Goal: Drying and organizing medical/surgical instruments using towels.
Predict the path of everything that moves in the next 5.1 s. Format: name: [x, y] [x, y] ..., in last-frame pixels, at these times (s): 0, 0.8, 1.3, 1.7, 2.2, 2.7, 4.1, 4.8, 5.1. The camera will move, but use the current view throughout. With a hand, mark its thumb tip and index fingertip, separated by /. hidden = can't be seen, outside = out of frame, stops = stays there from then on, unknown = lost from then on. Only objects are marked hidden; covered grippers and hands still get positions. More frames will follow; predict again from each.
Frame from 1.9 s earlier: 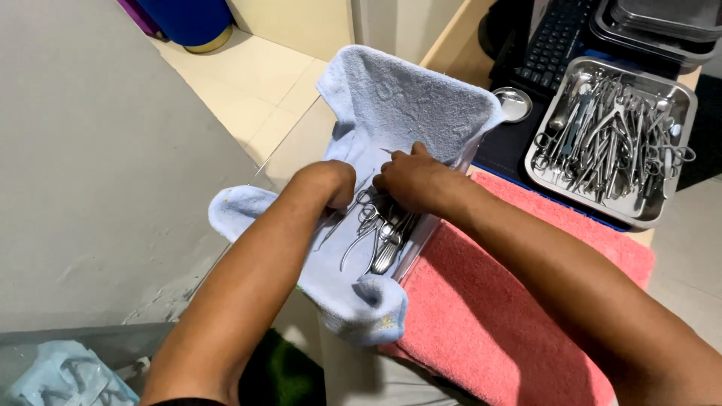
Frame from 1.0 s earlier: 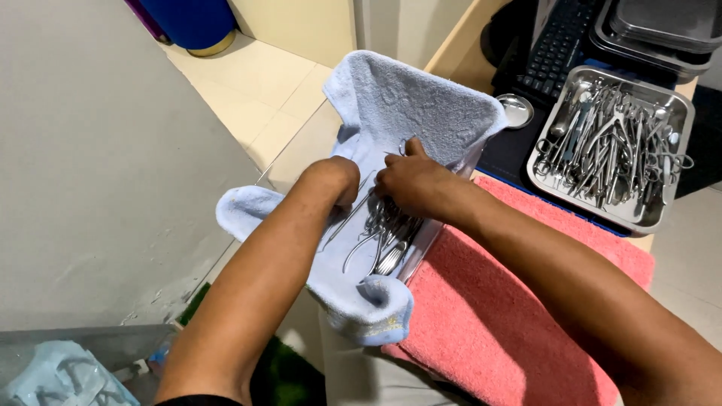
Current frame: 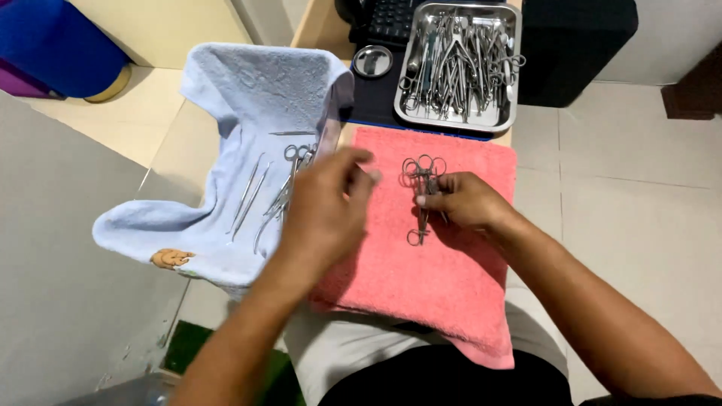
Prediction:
straight steel forceps: [415, 186] [405, 183] [395, 189] [375, 269] [390, 219] [380, 201] [388, 209] stops
small steel scissors: [429, 183] [437, 188] [437, 188] [437, 188] [437, 188] [425, 183] [428, 207] [418, 223] [418, 223]
curved steel forceps: [422, 217] [453, 213] [481, 208] [463, 179] [444, 232] [441, 235] [459, 222] [450, 220] [446, 219]
left hand: [372, 174]/[366, 160] [416, 198]/[406, 179] [396, 201]/[396, 196] [418, 207]/[416, 202] [390, 232]/[378, 214] [382, 210]/[375, 202] [435, 241]/[425, 229] [275, 137]/[279, 135] [279, 175]/[270, 161]
right hand: [419, 199]/[415, 201] [472, 200]/[472, 192] [490, 170]/[473, 176] [463, 183]/[473, 161] [454, 199]/[459, 187] [441, 199]/[447, 203] [458, 236]/[469, 220] [426, 205]/[438, 191] [342, 208]/[339, 203]

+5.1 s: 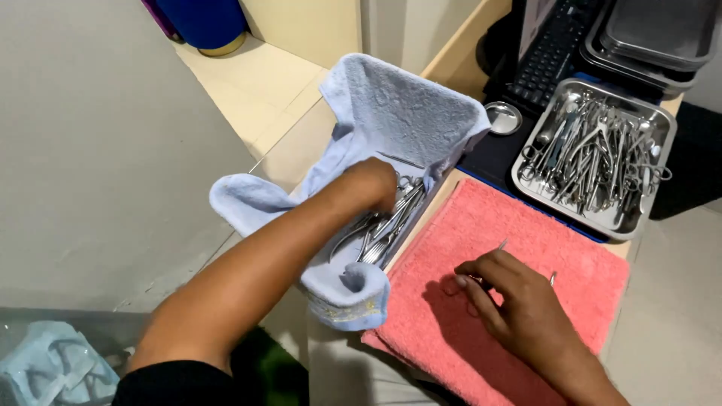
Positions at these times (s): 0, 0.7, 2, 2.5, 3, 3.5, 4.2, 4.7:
pink towel: [496, 293] [496, 293] [496, 293] [496, 293] [496, 293] [496, 293] [497, 323] [492, 320]
straight steel forceps: [460, 282] [460, 282] hidden [499, 285] [495, 283] [511, 296] stops
small steel scissors: [506, 312] [506, 312] [506, 312] [506, 312] [506, 312] [535, 321] [567, 337] [567, 337]
curved steel forceps: [553, 280] [553, 280] [553, 280] [553, 280] [602, 333] [610, 347] stops
large steel scissors: [402, 194] [406, 187] [528, 283] [513, 312] [513, 310] [538, 322] [594, 344] [594, 344]
left hand: [386, 213]/[379, 195] [385, 195]/[384, 185] [510, 326]/[525, 316] [477, 327]/[508, 301] [470, 322]/[499, 308] [511, 365]/[504, 336] [542, 384]/[524, 315] [431, 299]/[421, 261]
right hand: [465, 285]/[460, 277] [441, 227]/[443, 220] [638, 345]/[644, 337] [545, 370]/[543, 352] [534, 372]/[543, 355] [538, 360]/[550, 351] [608, 388]/[575, 377] [529, 351]/[526, 328]

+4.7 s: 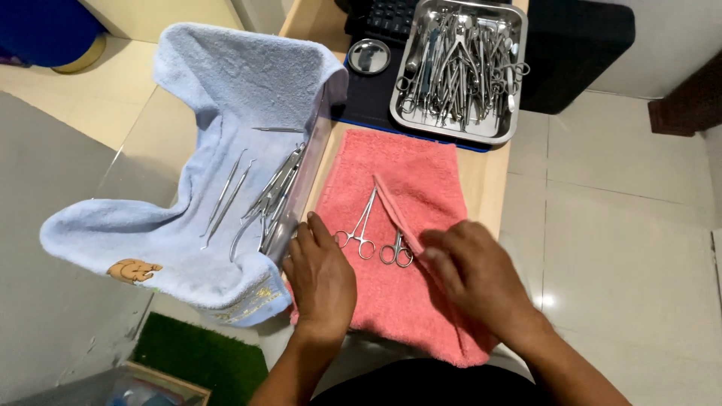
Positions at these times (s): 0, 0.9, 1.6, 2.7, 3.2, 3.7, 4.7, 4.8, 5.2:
pink towel: [400, 248] [408, 255] [408, 257] [411, 260] [411, 262] [408, 256] [404, 251] stops
small steel scissors: [400, 250] [400, 250] [400, 250] [400, 250] [400, 250] [400, 250] [500, 242] [507, 241] [569, 268]
left hand: [329, 248]/[310, 215] [402, 281]/[408, 239] [382, 228]/[390, 199] [394, 225]/[394, 187] [383, 251]/[385, 223] [419, 251]/[418, 238] [450, 268]/[442, 244] [455, 268]/[441, 244] [460, 265]/[447, 239]
right hand: [423, 266]/[420, 246] [399, 235]/[389, 202] [404, 225]/[406, 195] [402, 236]/[416, 192] [414, 243]/[431, 203] [510, 215]/[504, 206] [511, 219]/[507, 202] [510, 219]/[507, 204] [507, 216]/[502, 204]

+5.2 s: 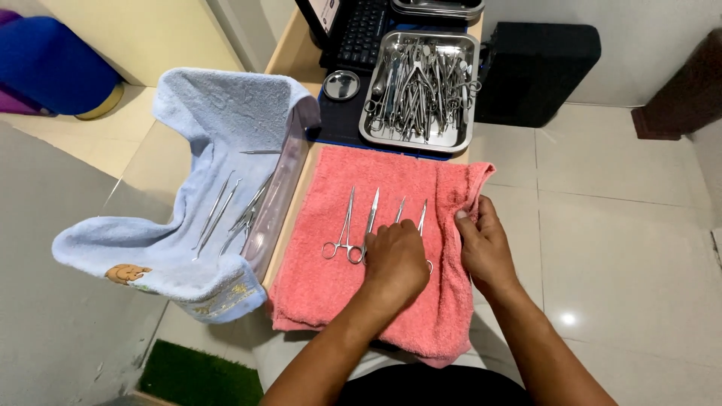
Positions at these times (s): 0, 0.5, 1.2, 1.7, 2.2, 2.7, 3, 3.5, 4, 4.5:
pink towel: [378, 250] [381, 251] [378, 252] [379, 251] [381, 252] [376, 269] [384, 263] [378, 268] [382, 258] [380, 260]
curved steel forceps: [422, 226] [408, 208] [426, 241] [419, 241] [417, 234] [402, 210] [367, 191] [396, 194] [369, 182] [382, 181]
left hand: [421, 258]/[409, 236] [418, 214]/[420, 218] [430, 249]/[425, 255] [425, 256]/[421, 260] [420, 251]/[418, 253] [403, 221]/[410, 219] [362, 193]/[365, 192] [394, 199]/[396, 190] [355, 182]/[357, 179] [370, 190]/[370, 190]
right hand: [458, 210]/[454, 200] [462, 211]/[457, 198] [433, 215]/[442, 215] [434, 221]/[432, 191] [453, 195]/[456, 170] [418, 229]/[417, 208] [443, 225]/[440, 204] [425, 225]/[420, 222] [473, 194]/[459, 184] [452, 209]/[455, 197]

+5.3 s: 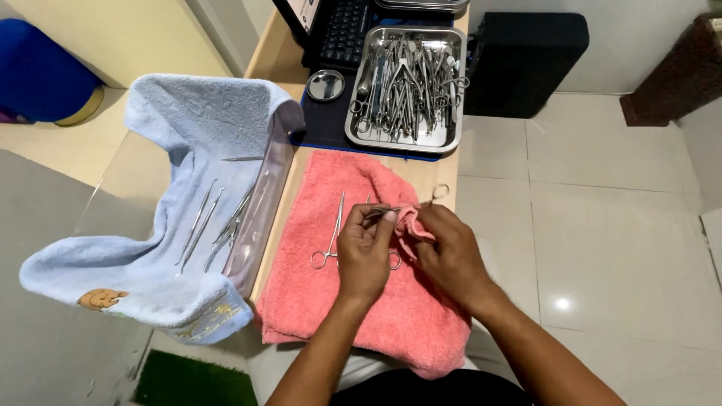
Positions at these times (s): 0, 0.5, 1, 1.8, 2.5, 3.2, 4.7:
small steel scissors: [393, 257] [393, 257] [393, 257] [393, 257] [393, 257] [393, 257] [394, 234]
curved steel forceps: [400, 208] [373, 203] [380, 215] [398, 217] [416, 171] [429, 103] hidden
left hand: [383, 213]/[382, 210] [355, 204]/[356, 198] [380, 215]/[385, 208] [393, 206]/[396, 192] [359, 210]/[354, 190] [363, 236]/[350, 217] [389, 250]/[390, 236]
right hand: [421, 239]/[412, 211] [447, 203]/[438, 198] [410, 244]/[406, 225] [418, 237]/[415, 222] [413, 194]/[427, 174] [422, 113]/[440, 101] [401, 257]/[403, 262]

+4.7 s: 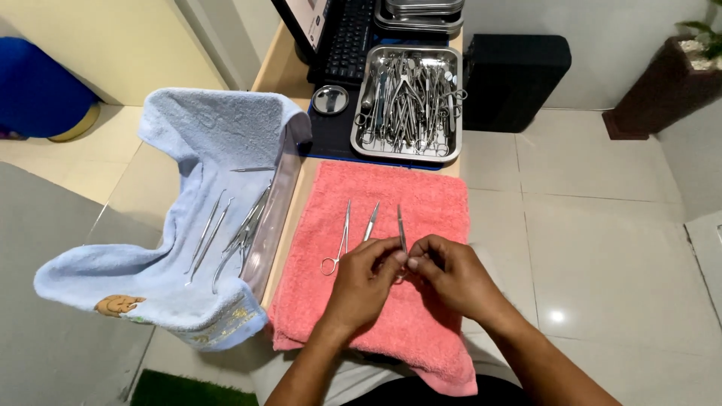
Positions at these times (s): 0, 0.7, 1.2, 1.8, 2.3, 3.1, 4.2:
small steel scissors: [402, 239] [400, 244] [405, 259] [409, 262] [410, 258] [404, 269] [399, 266]
left hand: [399, 254]/[398, 240] [409, 250]/[415, 247] [417, 255]/[413, 247] [416, 268]/[408, 263] [414, 248]/[411, 257] [400, 249]/[396, 260] [401, 253]/[399, 254]
right hand: [410, 260]/[411, 266] [460, 222]/[466, 213] [431, 241]/[429, 222] [423, 223]/[417, 209] [423, 229]/[409, 230] [421, 239]/[405, 224] [423, 224]/[409, 215]

